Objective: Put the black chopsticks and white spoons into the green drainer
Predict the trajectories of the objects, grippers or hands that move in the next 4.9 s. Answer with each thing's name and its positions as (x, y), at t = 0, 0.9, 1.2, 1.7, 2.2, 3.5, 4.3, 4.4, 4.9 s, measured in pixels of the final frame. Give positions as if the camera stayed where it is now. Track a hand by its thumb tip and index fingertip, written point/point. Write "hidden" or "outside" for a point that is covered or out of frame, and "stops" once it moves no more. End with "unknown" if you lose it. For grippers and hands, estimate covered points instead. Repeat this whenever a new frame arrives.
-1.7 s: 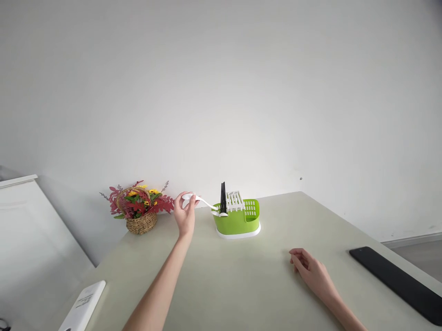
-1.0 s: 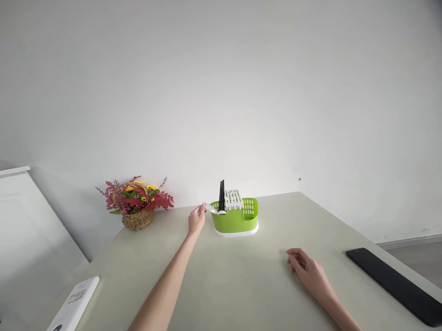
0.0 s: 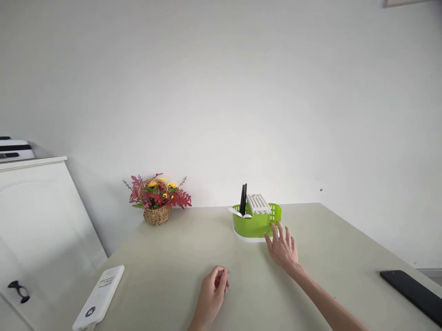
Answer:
green drainer basket: (257, 222) (297, 216) stops
left hand: (228, 271)/(230, 279) (231, 274)/(233, 284) (231, 275)/(233, 286) (229, 299)/(225, 273) (231, 298)/(226, 272) (218, 255)/(212, 243) unknown
right hand: (267, 235)/(271, 224) (310, 225)/(318, 217) (301, 248)/(312, 231) (293, 260)/(299, 246) unknown

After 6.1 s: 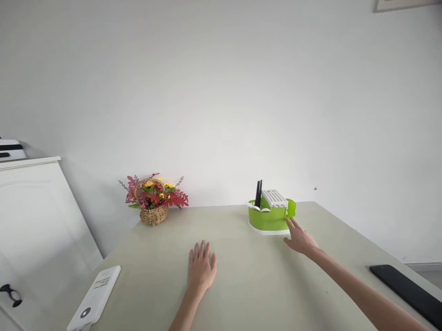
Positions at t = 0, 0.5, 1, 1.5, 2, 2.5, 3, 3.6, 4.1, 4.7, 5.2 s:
green drainer basket: (271, 216) (253, 221) (246, 228) stops
bunch of black chopsticks: (258, 194) (258, 194) (258, 194) (258, 194) (231, 204) (226, 201) (190, 208) (170, 274) (165, 281) (179, 251) (179, 251)
left hand: (214, 256)/(209, 244) (214, 256)/(210, 244) (213, 256)/(210, 244) (205, 233)/(206, 231) (240, 193)/(234, 193) (222, 180)/(222, 184) (178, 192)/(178, 192) (184, 244)/(177, 242) (182, 250)/(174, 244) (181, 244)/(173, 243) (220, 208)/(221, 209)
right hand: (285, 235)/(284, 219) (267, 238)/(267, 228) (269, 247)/(260, 234) (281, 253)/(270, 243) (291, 267)/(285, 271) (291, 268)/(286, 273) (290, 269)/(287, 275) stops

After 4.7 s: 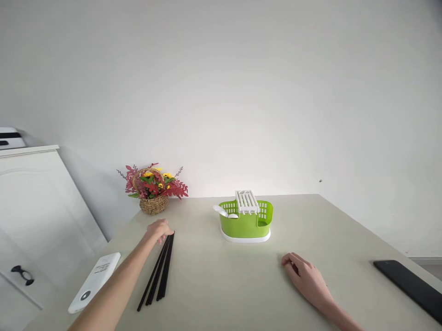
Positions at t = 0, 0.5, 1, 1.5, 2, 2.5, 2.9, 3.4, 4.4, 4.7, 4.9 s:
bunch of white spoons: (224, 212) (224, 212) (232, 214) (233, 214) (233, 215) (230, 210) (222, 204) (191, 214) (191, 257) (191, 253) (189, 254)
left hand: (178, 234)/(169, 232) (216, 199)/(218, 200) (244, 223)/(234, 215) (244, 220)/(234, 217) (241, 219)/(235, 217) (237, 211)/(232, 210) (223, 196)/(219, 197) (189, 202)/(183, 215) (197, 235)/(184, 242) (197, 231)/(188, 237) (195, 226)/(187, 234)

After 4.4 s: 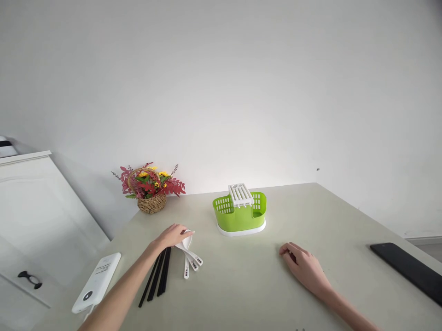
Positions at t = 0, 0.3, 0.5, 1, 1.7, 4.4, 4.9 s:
green drainer basket: (240, 213) (240, 213) (240, 213) (241, 213) (214, 205) (181, 209) (181, 209)
left hand: (194, 232)/(182, 240) (194, 228)/(186, 234) (191, 223)/(185, 231) (241, 198)/(236, 188) (213, 196)/(215, 188) (226, 286)/(218, 308) (225, 287)/(217, 308)
right hand: (287, 254)/(283, 258) (287, 254)/(283, 258) (287, 254)/(283, 258) (286, 254)/(282, 258) (286, 254)/(283, 260) (293, 274)/(289, 277) (294, 277)/(290, 276)

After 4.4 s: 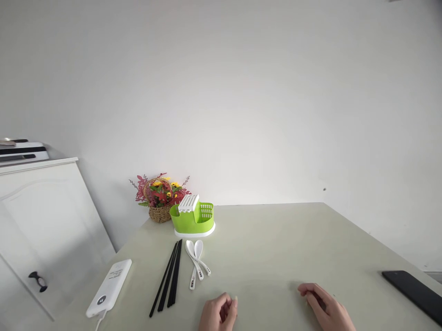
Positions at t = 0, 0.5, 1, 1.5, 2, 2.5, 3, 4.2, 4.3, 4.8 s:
bunch of black chopsticks: (169, 277) (169, 277) (169, 277) (169, 277) (169, 277) (169, 277) (170, 277) (167, 262) (171, 255) (242, 258)
left hand: (239, 299)/(230, 321) (238, 299)/(230, 321) (238, 300)/(229, 322) (237, 300)/(231, 324) (237, 301)/(229, 323) (199, 290)/(198, 303) (172, 287)/(158, 277) (166, 268)/(166, 264) (171, 261)/(172, 259) (241, 267)/(237, 261)

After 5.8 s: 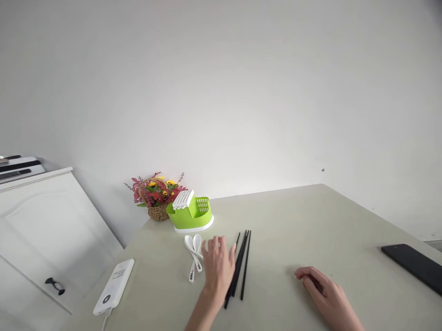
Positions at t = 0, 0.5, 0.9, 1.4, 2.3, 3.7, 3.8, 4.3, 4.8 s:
green drainer basket: (190, 213) (190, 213) (190, 213) (190, 213) (190, 213) (222, 209) (236, 208) (255, 207) (253, 207)
bunch of white spoons: (194, 254) (193, 249) (193, 246) (253, 242) (269, 252) (263, 261) stops
left hand: (230, 247)/(225, 242) (193, 257)/(185, 258) (190, 255)/(189, 259) (245, 254)/(245, 256) (261, 267)/(261, 267) (228, 203)/(222, 192) (243, 202)/(236, 191) (261, 201)/(253, 187) (222, 249)/(217, 264)

